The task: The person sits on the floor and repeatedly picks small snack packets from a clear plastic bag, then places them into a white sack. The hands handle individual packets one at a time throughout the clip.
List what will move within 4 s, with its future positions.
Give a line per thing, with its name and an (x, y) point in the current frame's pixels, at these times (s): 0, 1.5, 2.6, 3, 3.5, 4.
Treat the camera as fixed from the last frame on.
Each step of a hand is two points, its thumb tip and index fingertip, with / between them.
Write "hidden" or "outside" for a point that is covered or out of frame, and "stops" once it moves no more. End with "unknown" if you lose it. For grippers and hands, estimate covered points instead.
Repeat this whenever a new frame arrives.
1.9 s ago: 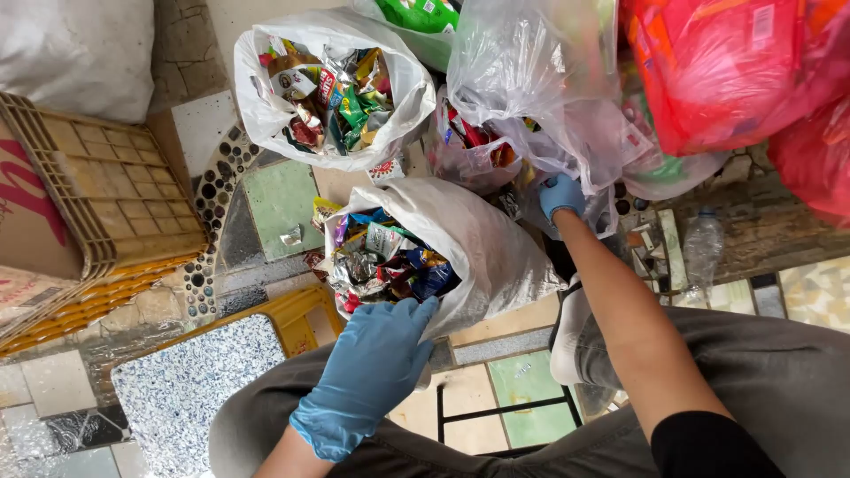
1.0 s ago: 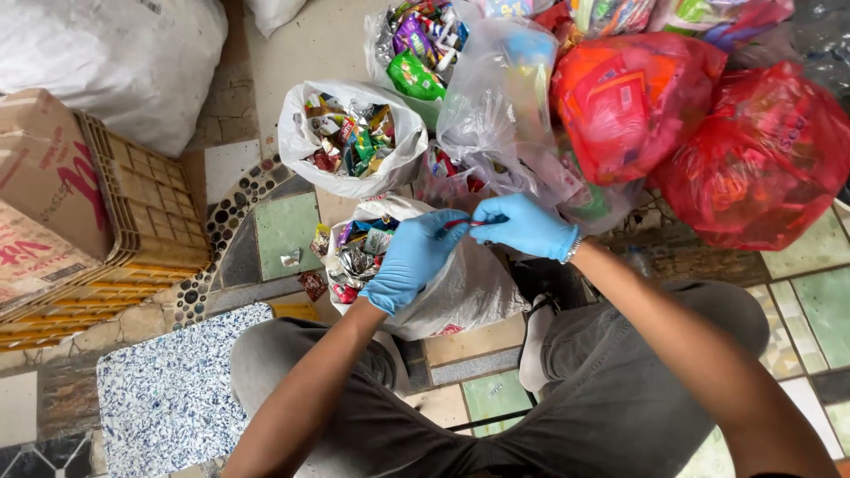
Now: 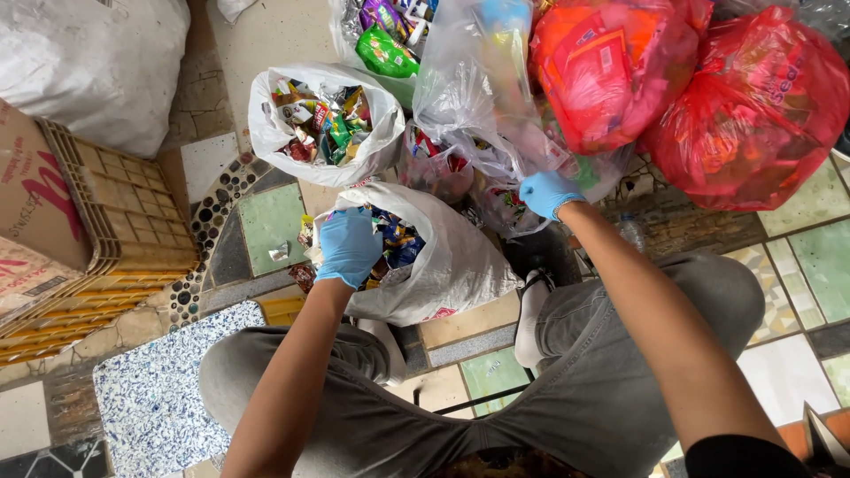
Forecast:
red and orange snack packet: hidden hidden (430, 191) (370, 230) hidden hidden
left hand: (381, 235)/(366, 222) (413, 253)/(409, 225) (427, 209)/(423, 196) (360, 223)/(361, 224) (376, 248)/(372, 255) (363, 234)/(356, 234)
right hand: (526, 198)/(522, 202) (492, 207)/(496, 206) (452, 203)/(449, 198) (488, 165)/(478, 174) (498, 160)/(486, 170) (500, 162)/(490, 169)

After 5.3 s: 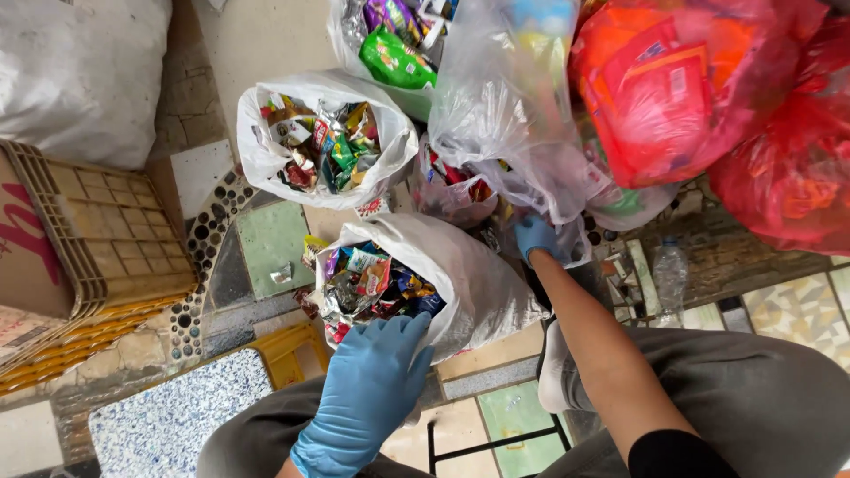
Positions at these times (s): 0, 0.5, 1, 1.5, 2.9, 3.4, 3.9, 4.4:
red snack wrapper: hidden hidden hidden (540, 222) hidden hidden (395, 302) (395, 302)
left hand: (427, 348)/(425, 319) (425, 349)/(425, 319) (432, 353)/(429, 321) (432, 357)/(425, 338) (380, 276)/(378, 280) (387, 276)/(381, 275) (427, 372)/(429, 334) (422, 364)/(418, 315)
right hand: (518, 212)/(518, 224) (520, 216)/(529, 217) (501, 223)/(510, 216) (539, 236)/(547, 214) (514, 276)/(502, 278) (534, 236)/(533, 241) (532, 245)/(529, 241) (515, 224)/(520, 233)

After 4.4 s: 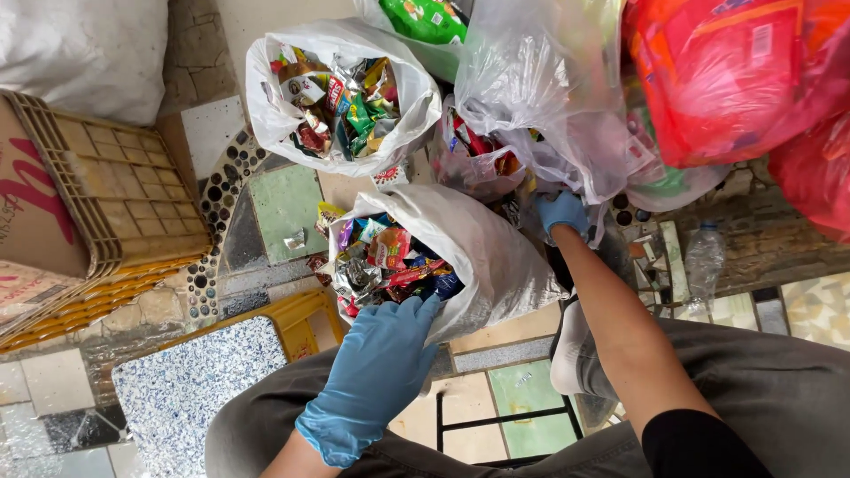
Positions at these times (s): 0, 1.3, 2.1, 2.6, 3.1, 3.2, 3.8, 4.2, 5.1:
long blue and silver wrapper: hidden (550, 218) (377, 236) hidden hidden hidden (387, 256) stops
left hand: (437, 344)/(435, 294) (445, 297)/(438, 265) (379, 230)/(376, 223) (408, 260)/(405, 259) (389, 257)/(388, 255) (381, 258)/(379, 256) (432, 332)/(444, 304) (435, 342)/(440, 303) (448, 324)/(443, 305)
right hand: (541, 195)/(544, 206) (610, 221)/(604, 218) (594, 227)/(570, 230) (607, 222)/(587, 228) (595, 209)/(579, 214) (590, 215)/(576, 217) (564, 212)/(564, 221) (556, 202)/(555, 187) (559, 214)/(564, 206)

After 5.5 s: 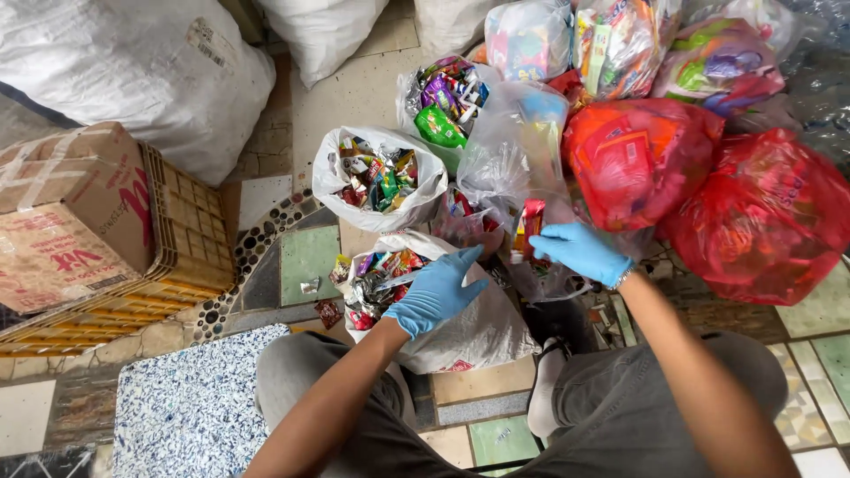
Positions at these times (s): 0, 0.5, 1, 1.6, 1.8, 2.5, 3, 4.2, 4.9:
red and gold wrapper: (529, 228) (461, 218) hidden hidden hidden (429, 271) (429, 271) hidden hidden
dark foil packet: hidden hidden hidden hidden hidden hidden hidden (453, 236) (413, 267)
left hand: (485, 282)/(482, 251) (440, 243)/(442, 240) (416, 292)/(412, 296) (405, 291)/(400, 291) (429, 281)/(427, 276) (448, 324)/(456, 298) (449, 323)/(456, 295) (450, 247)/(446, 243) (425, 283)/(405, 286)
right hand: (530, 238)/(530, 251) (513, 245)/(503, 248) (537, 253)/(530, 253) (556, 253)/(556, 257) (574, 239)/(572, 248) (536, 274)/(539, 270) (537, 269)/(538, 275) (513, 247)/(509, 236) (525, 246)/(517, 241)

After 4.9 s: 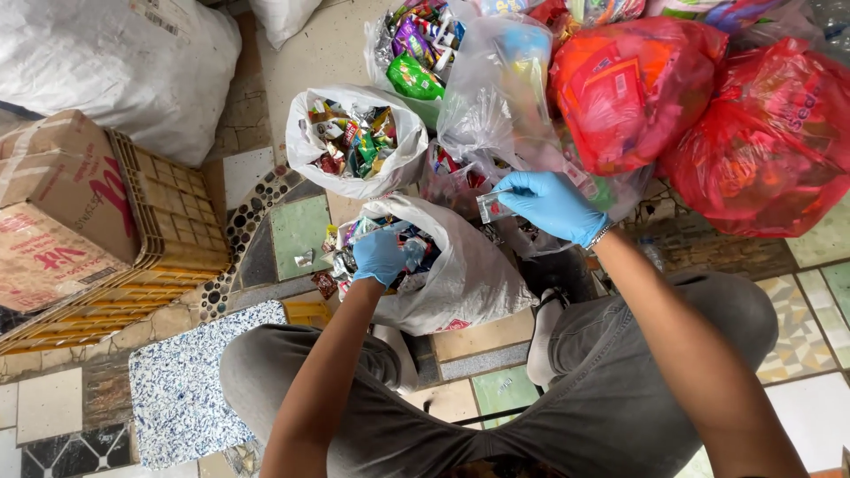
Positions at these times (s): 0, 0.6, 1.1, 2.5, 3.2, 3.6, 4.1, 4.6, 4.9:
silver and white sachet: (494, 206) (430, 208) (395, 237) (402, 198) hidden hidden hidden hidden hidden
small brown packet: hidden hidden hidden hidden (498, 199) (434, 215) hidden hidden hidden
left hand: (411, 245)/(392, 250) (432, 215)/(430, 196) (393, 247)/(386, 237) (450, 245)/(457, 230) (467, 235)/(460, 210) (430, 215)/(429, 208) (402, 254)/(405, 255) (428, 256)/(428, 247) (429, 261)/(438, 249)
right hand: (503, 200)/(495, 195) (476, 201)/(470, 202) (527, 165)/(518, 169) (546, 253)/(543, 256) (511, 198)/(510, 196) (482, 193)/(477, 198) (537, 189)/(536, 197) (544, 230)/(544, 240) (543, 235)/(540, 238)

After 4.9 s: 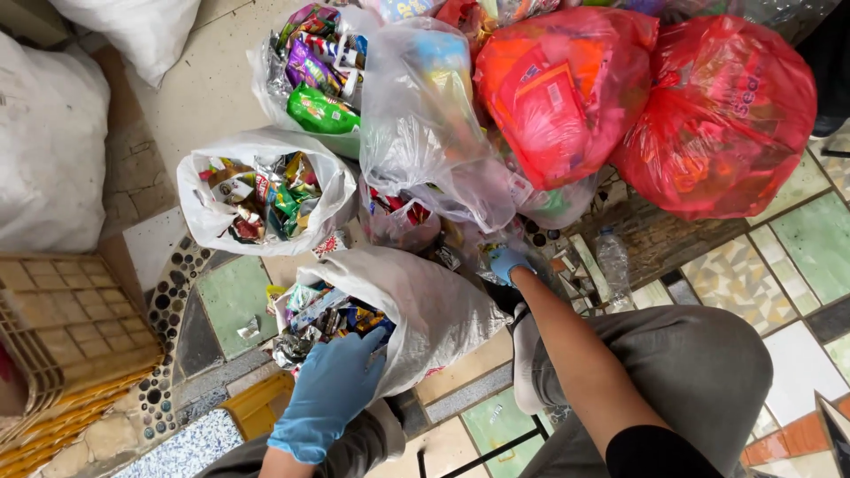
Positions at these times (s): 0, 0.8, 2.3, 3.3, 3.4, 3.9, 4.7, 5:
yellow-green packet: hidden hidden (357, 311) (365, 328) (365, 328) (365, 328) hidden hidden
left hand: (380, 354)/(388, 331) (387, 352)/(386, 335) (340, 321)/(341, 307) (343, 331)/(348, 312) (346, 333)/(346, 317) (362, 333)/(366, 310) (373, 340)/(372, 311) (399, 334)/(398, 310)
right hand: (500, 252)/(497, 254) (500, 251)/(499, 254) (432, 273)/(420, 270) (517, 268)/(525, 275) (504, 258)/(507, 266) (487, 258)/(488, 251) (492, 245)/(498, 244) (507, 240)/(514, 238)

